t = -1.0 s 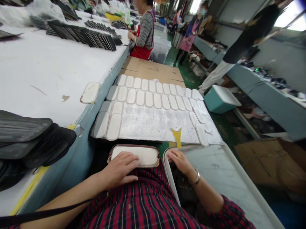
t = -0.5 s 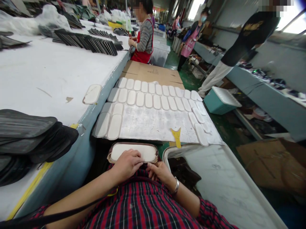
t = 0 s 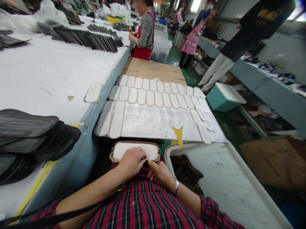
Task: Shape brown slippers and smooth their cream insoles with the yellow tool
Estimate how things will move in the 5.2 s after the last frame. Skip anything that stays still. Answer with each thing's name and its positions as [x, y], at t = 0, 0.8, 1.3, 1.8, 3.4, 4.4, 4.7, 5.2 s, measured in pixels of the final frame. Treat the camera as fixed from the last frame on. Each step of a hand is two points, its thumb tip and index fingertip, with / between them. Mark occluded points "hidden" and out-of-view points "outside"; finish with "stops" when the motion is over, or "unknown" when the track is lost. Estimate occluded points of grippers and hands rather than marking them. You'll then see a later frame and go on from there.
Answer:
yellow forked tool: [179, 134] [179, 134] [179, 134] [179, 134] [182, 131] [161, 151] [163, 155] [162, 157]
left hand: [144, 160]/[145, 160] [123, 160]/[125, 161] [118, 160]/[121, 157] [113, 161]/[113, 153] [155, 165]/[152, 144] [150, 165]/[155, 142] [150, 164]/[152, 143] [153, 172]/[154, 141]
right hand: [148, 161]/[147, 171] [137, 160]/[134, 173] [132, 160]/[127, 175] [125, 159]/[119, 176] [181, 136]/[181, 136] [160, 140]/[163, 146] [161, 144]/[165, 151] [165, 148]/[166, 154]

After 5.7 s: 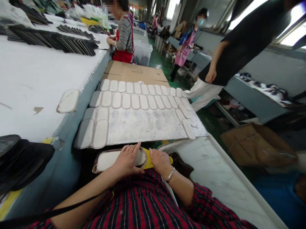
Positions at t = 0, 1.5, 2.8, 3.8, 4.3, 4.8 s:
brown slipper with cream insole: [120, 160] hidden [118, 163] [116, 165] [119, 160] [121, 162]
yellow forked tool: [149, 160] [105, 151] [100, 209] outside [80, 212] [86, 198]
right hand: [150, 150]/[152, 155] [95, 153]/[107, 150] [113, 184]/[110, 190] [99, 189]/[94, 201] unknown

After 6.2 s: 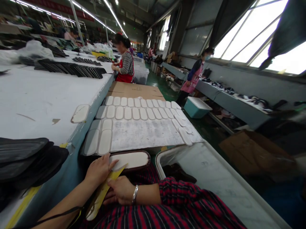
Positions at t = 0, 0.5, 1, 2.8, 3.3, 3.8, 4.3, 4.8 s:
yellow forked tool: [105, 186] [164, 149] [155, 139] stops
brown oval sole piece: hidden hidden hidden outside [111, 159] [132, 171] [135, 166] [135, 169]
right hand: [107, 182]/[103, 185] [165, 145]/[162, 148] [159, 137]/[160, 137] unknown

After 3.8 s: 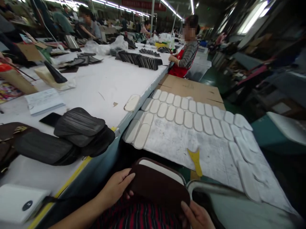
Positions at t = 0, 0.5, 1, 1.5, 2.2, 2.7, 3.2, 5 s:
brown oval sole piece: [159, 187] [162, 177] stops
left hand: [137, 174]/[137, 178] [141, 165]/[135, 173] [141, 162]/[135, 171] [142, 162]/[135, 171] unknown
right hand: [182, 200]/[181, 213] [183, 187]/[183, 195] [183, 186]/[182, 198] [183, 186]/[184, 198] [188, 183]/[188, 197] [188, 184]/[188, 197] [184, 186]/[187, 203] [186, 187]/[188, 199]

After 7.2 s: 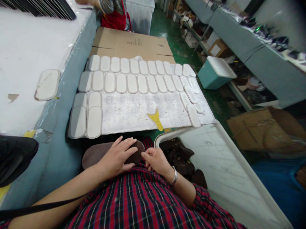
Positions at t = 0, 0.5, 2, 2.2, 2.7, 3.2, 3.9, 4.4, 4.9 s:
brown oval sole piece: [113, 156] [112, 153] [111, 155] [107, 155] [105, 155] [107, 157] [115, 154] stops
left hand: [131, 162]/[137, 151] [133, 162]/[139, 151] [93, 173]/[88, 153] [91, 174]/[87, 152] [90, 168]/[85, 151] [78, 164]/[88, 151] [105, 160]/[96, 141] [135, 161]/[133, 138] [136, 156]/[134, 138]
right hand: [141, 153]/[144, 159] [141, 152]/[143, 159] [117, 166]/[119, 142] [105, 169]/[107, 144] [93, 169]/[95, 145] [72, 178]/[70, 154] [138, 163]/[141, 142] [137, 154]/[137, 146] [139, 148]/[137, 148]

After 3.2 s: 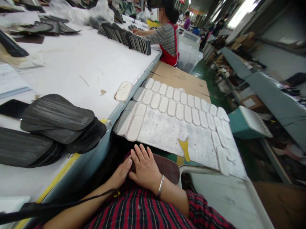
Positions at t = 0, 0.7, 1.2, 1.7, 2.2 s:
left hand: [131, 161]/[134, 153] [150, 168]/[151, 149] [172, 183]/[173, 159] [174, 178]/[174, 159] [140, 158]/[135, 147]
right hand: [127, 173]/[131, 151] [178, 186]/[179, 166] [177, 177]/[176, 169] [179, 172]/[175, 171] [170, 168]/[176, 155]

